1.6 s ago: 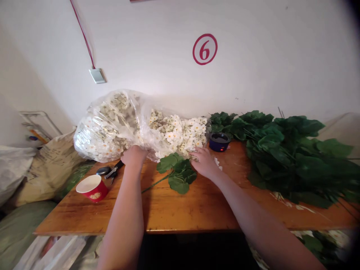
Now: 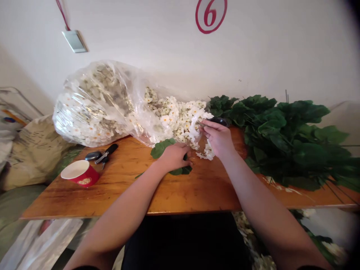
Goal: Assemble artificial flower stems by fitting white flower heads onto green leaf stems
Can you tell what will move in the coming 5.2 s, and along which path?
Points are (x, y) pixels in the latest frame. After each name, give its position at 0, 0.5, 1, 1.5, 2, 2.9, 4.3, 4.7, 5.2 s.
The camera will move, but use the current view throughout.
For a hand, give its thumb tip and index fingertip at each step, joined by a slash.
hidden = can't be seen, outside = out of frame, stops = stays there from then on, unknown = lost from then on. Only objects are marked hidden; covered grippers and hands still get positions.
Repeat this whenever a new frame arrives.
green leaf stem: (172, 157) (176, 155) (176, 158) (173, 157) (171, 156) (164, 158) (169, 156) stops
white flower head: (200, 121) (198, 124) (187, 133) (189, 139) (193, 143) (216, 118) (196, 139) stops
left hand: (191, 164)/(189, 156) (188, 145)/(187, 147) (188, 140)/(184, 148) (184, 150)/(185, 153) (188, 150)/(184, 155) (184, 150)/(180, 155) stops
right hand: (204, 129)/(204, 123) (197, 132)/(198, 127) (190, 138)/(188, 145) (184, 150)/(188, 130) (188, 146)/(190, 142) (211, 116)/(218, 118) (197, 136)/(204, 144) stops

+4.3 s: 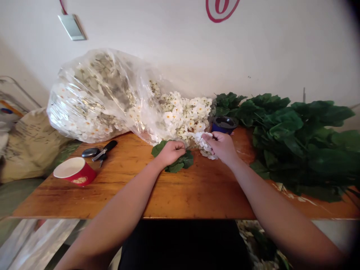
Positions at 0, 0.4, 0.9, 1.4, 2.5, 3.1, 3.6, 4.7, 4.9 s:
right hand: (203, 135)/(210, 144) (204, 135)/(211, 144) (204, 135)/(212, 145) (204, 135)/(211, 144) (203, 136)/(211, 145) (203, 136)/(210, 145) (202, 137)/(209, 146) (196, 148)/(201, 153) (195, 148)/(199, 152)

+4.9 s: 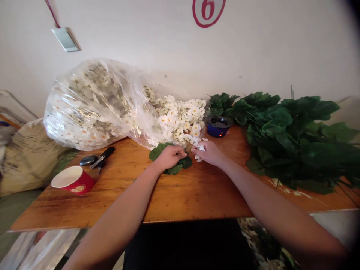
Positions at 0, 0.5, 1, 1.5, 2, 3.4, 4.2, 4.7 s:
green leaf stem: (172, 160) (171, 162) (170, 163) (170, 164) (170, 164) (172, 153) (185, 163) (186, 164)
white flower head: (199, 145) (205, 156) (203, 158) (204, 156) hidden hidden (211, 143) (214, 151)
white flower head: hidden (183, 131) (178, 131) (184, 121) (176, 142) (222, 121) (221, 121) (218, 122)
left hand: (187, 154)/(180, 159) (187, 161)/(183, 164) (187, 161)/(182, 164) (187, 160)/(182, 162) (183, 153)/(180, 152) (172, 138)/(168, 136) (184, 160)/(175, 161) (179, 163)/(182, 160)
right hand: (191, 150)/(195, 153) (185, 134)/(184, 131) (180, 132)/(183, 133) (188, 117)/(186, 119) (180, 149)/(178, 153) (218, 121)/(224, 120) (217, 121)/(222, 119) (215, 123)/(219, 121)

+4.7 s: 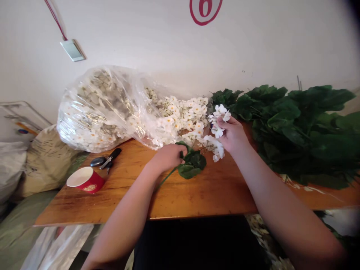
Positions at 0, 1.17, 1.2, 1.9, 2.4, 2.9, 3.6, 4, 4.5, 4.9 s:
white flower head: (217, 149) (221, 163) (221, 163) (219, 164) (223, 156) (222, 156) (223, 156) (219, 166) stops
white flower head: (219, 119) (201, 130) (201, 130) (201, 130) (227, 107) (218, 114) (210, 120) (201, 137) stops
left hand: (183, 161)/(185, 159) (182, 141)/(182, 146) (185, 144)/(183, 148) (190, 155)/(192, 153) (197, 154)/(189, 154) (194, 152)/(189, 154) (191, 147)/(188, 151) stops
right hand: (216, 120)/(221, 118) (200, 137)/(202, 133) (200, 137)/(201, 134) (201, 137)/(201, 134) (228, 113)/(228, 109) (226, 114)/(219, 114) (213, 125)/(211, 121) (203, 143)/(201, 138) stops

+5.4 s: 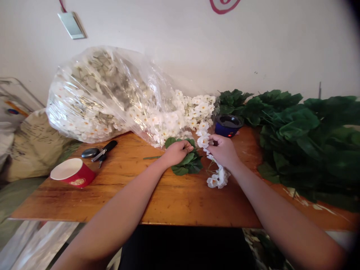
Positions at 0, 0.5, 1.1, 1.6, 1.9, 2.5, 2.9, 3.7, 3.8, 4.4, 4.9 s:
white flower head: (203, 140) (204, 145) (200, 147) (200, 146) (198, 147) (200, 145) (202, 148) (204, 143) (204, 142) hidden hidden
white flower head: hidden hidden hidden hidden hidden hidden hidden (195, 107) (203, 106) (188, 148) (185, 138)
left hand: (193, 147)/(189, 153) (191, 149)/(190, 153) (190, 150)/(190, 154) (191, 152)/(188, 154) (187, 152)/(187, 154) (192, 156)/(189, 157) (190, 147)/(186, 150) (190, 151)/(184, 150) (191, 152)/(185, 151) (190, 152)/(191, 141) (188, 147)/(190, 149)
right hand: (204, 145)/(203, 140) (204, 149)/(199, 147) (206, 150)/(195, 147) (203, 150)/(198, 149) (203, 151)/(197, 150) (204, 150)/(200, 149) (205, 153)/(201, 151) (198, 111)/(197, 105) (209, 107)/(206, 105) (187, 138)/(186, 141) (188, 150)/(189, 140)

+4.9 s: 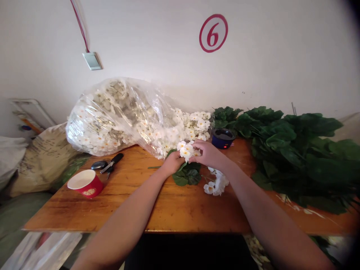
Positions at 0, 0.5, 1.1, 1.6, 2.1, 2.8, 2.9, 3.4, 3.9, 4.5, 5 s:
white flower head: (186, 150) (185, 151) (184, 154) (207, 133) (225, 125) (229, 121) (231, 119) (201, 150) (202, 151) (201, 152) (202, 155)
left hand: (189, 158)/(190, 160) (190, 159)/(191, 157) (187, 160)/(190, 159) (192, 159)/(189, 162) (191, 159)/(188, 162) (190, 159)/(184, 165) (189, 160)/(184, 165) (189, 162)/(185, 164) stops
right hand: (189, 161)/(190, 151) (195, 146)/(194, 148) (186, 158)/(184, 148) (213, 133)/(212, 131) (230, 124)/(229, 124) (235, 121)/(234, 119) (235, 122)/(234, 118) (203, 152)/(203, 149) (206, 152)/(206, 149) (202, 152)/(205, 151) (204, 160)/(200, 155)

